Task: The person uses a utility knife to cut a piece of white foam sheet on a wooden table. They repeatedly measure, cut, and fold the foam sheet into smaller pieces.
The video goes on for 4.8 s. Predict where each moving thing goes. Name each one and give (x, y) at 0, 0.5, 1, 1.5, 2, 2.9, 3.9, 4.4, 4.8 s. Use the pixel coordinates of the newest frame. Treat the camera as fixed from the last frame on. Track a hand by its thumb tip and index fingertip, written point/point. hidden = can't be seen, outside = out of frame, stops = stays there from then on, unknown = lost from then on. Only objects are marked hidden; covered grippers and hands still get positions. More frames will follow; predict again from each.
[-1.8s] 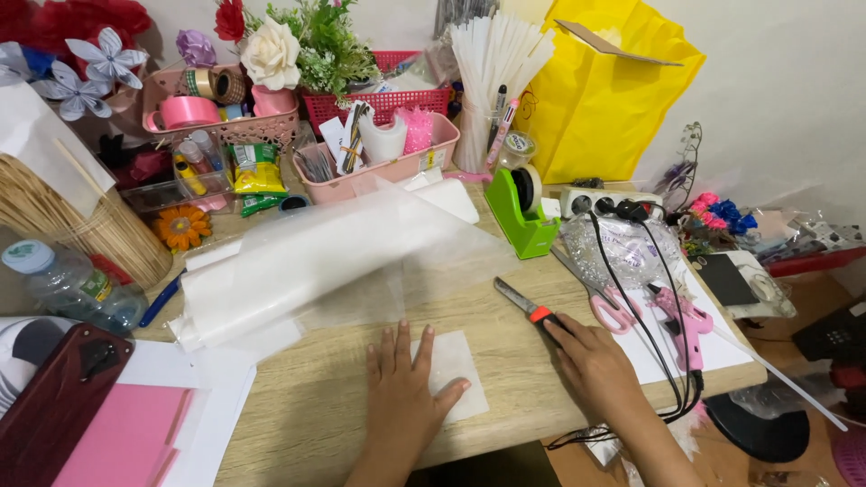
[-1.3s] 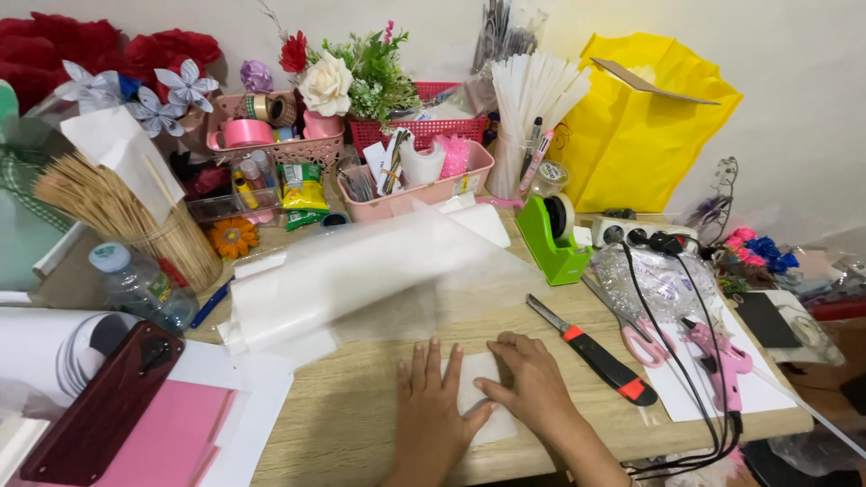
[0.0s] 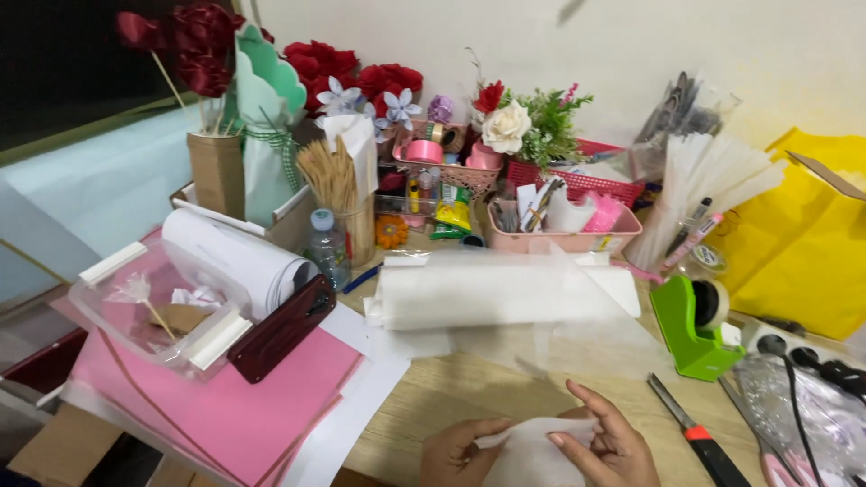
small square white foam piece: (532, 456) (377, 415) (349, 403) (404, 325) (385, 309) hidden hidden hidden hidden
larger translucent white foam sheet: (595, 338) (595, 338) (595, 338) (595, 338) (595, 338) (589, 311) (577, 383) (557, 426) (583, 448)
left hand: (505, 443)/(507, 425) (347, 420)/(342, 409) (324, 398)/(330, 384) (386, 321)/(381, 306) (377, 317)/(361, 298) (458, 363)/(461, 345) (565, 396)/(556, 368) (548, 414)/(540, 396) (551, 442)/(520, 394)
right hand: (553, 442)/(569, 385) (403, 335)/(394, 309) (412, 310)/(379, 290) (415, 278)/(401, 251) (408, 302)/(388, 285) (620, 312)/(623, 284) (622, 447)/(656, 380) (622, 479)/(622, 452) (670, 455)/(673, 434)

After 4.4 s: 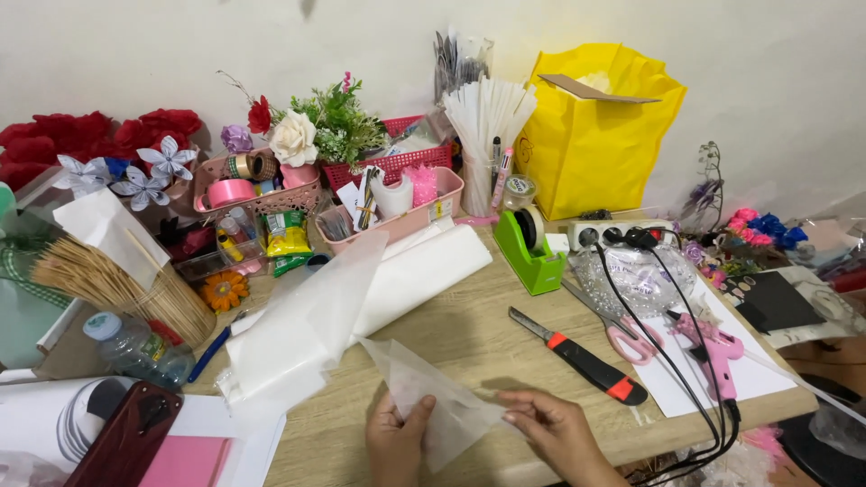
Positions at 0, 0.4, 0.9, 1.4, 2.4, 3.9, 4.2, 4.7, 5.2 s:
larger translucent white foam sheet: (440, 405) (466, 413) (452, 386) (470, 397) (480, 401) (436, 403) (439, 412) (443, 416) (436, 408)
left hand: (429, 398)/(421, 383) (434, 424)/(399, 392) (437, 453)/(401, 385) (490, 486)/(473, 414) (516, 452)/(489, 395) (461, 469)/(454, 421) (465, 470)/(451, 413) (422, 466)/(412, 422) (427, 437)/(408, 413)
right hand: (506, 421)/(498, 397) (536, 377)/(534, 357) (543, 376)/(543, 347) (548, 374)/(546, 347) (563, 409)/(561, 366) (465, 454)/(449, 428) (468, 421)/(442, 396) (460, 431)/(435, 400) (460, 422)/(432, 392)

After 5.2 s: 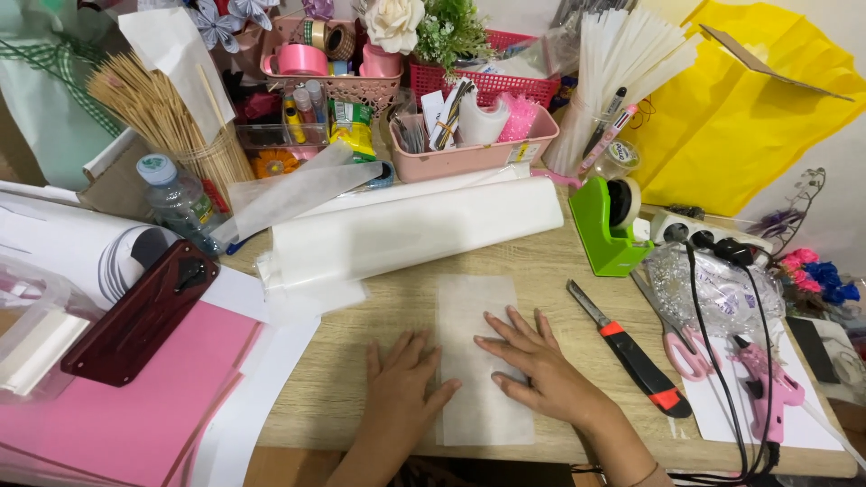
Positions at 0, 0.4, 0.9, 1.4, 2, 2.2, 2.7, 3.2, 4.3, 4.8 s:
left hand: (458, 382)/(439, 352) (450, 380)/(435, 351) (443, 379)/(437, 363) stops

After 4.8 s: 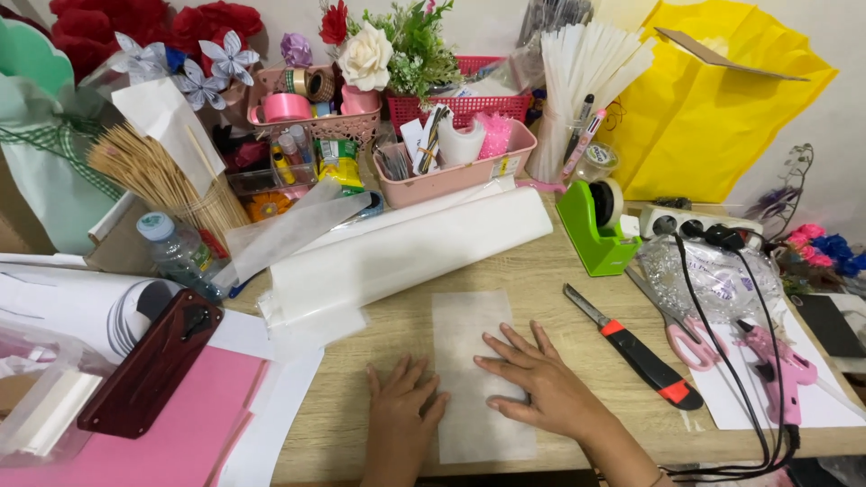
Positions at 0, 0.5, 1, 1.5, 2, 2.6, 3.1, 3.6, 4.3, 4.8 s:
black and orange utility knife: (631, 348) (631, 348) (631, 348) (631, 348) (625, 356) outside outside outside outside outside
left hand: (447, 396)/(439, 379) (447, 396)/(439, 378) (481, 380)/(464, 336) (501, 365)/(473, 321) (495, 365)/(472, 323) (490, 362)/(474, 322) (493, 363)/(474, 321) (477, 364)/(474, 321) (512, 376)/(472, 320) (514, 377)/(473, 321)
right hand: (490, 405)/(474, 361) (492, 403)/(475, 361) (491, 408)/(475, 364) (488, 410)/(476, 359) (630, 386)/(642, 350) outside outside outside outside outside

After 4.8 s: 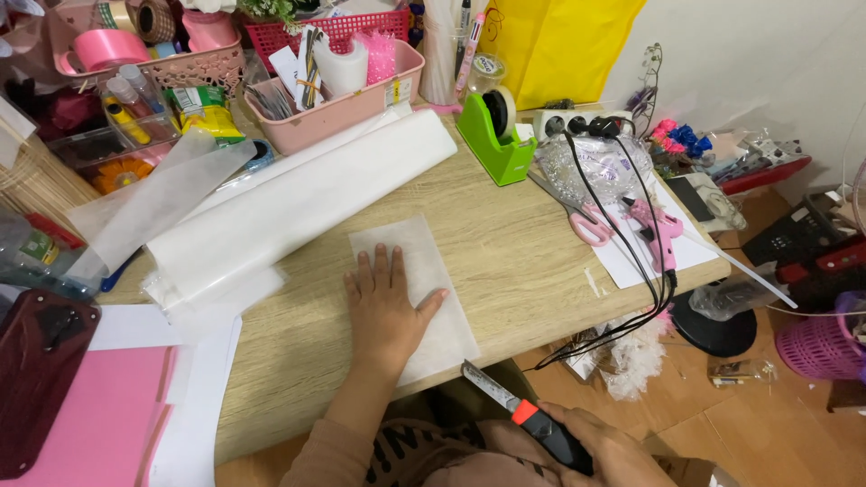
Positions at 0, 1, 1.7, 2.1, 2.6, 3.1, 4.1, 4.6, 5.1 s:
black and orange utility knife: (534, 421) (506, 411) (507, 411) (500, 405) (482, 395) (482, 380) (496, 392) (495, 379) (508, 378)
right hand: (555, 464)/(537, 402) (508, 459)/(511, 392) (509, 460)/(518, 392) (499, 458)/(510, 381) (477, 441)/(497, 375) (475, 419)/(497, 358) (495, 435)/(510, 372) (500, 418)/(503, 357) (520, 420)/(517, 362)

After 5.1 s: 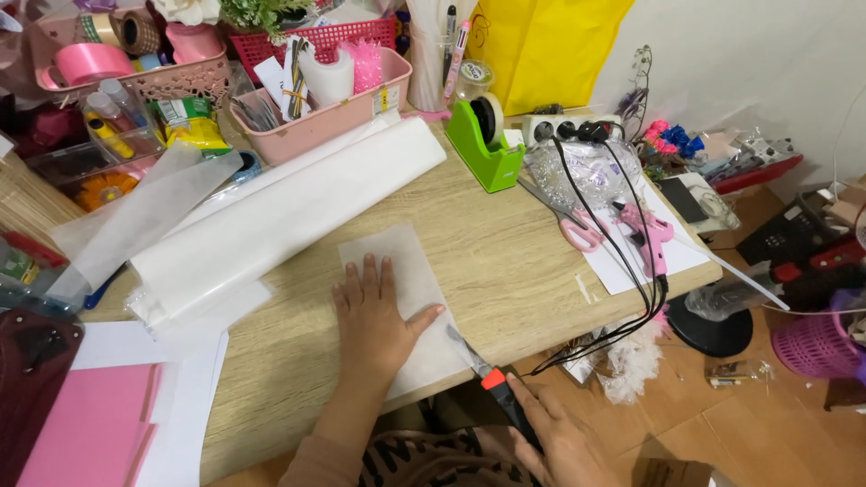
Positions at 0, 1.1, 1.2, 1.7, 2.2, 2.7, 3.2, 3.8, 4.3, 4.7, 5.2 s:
black and orange utility knife: (499, 388) (482, 349) (482, 349) (474, 335) (480, 328) (482, 312) (462, 293) (455, 273) (447, 258) (490, 235) (512, 236)
left hand: (440, 307)/(385, 258) (443, 305)/(385, 257) (441, 309)/(382, 257) (444, 311)/(382, 258) (442, 310)/(382, 258) (443, 312)/(383, 258) (443, 311)/(382, 258) (443, 311)/(383, 259) (442, 312)/(382, 258) (442, 312)/(382, 260) (438, 324)/(392, 278)
right hand: (512, 431)/(508, 372) (499, 377)/(494, 335) (497, 382)/(491, 335) (487, 365)/(481, 323) (499, 360)/(489, 318) (499, 343)/(491, 303) (482, 321)/(472, 284) (471, 300)/(459, 262) (464, 283)/(452, 245) (501, 259)/(498, 225) (422, 248)/(408, 229)

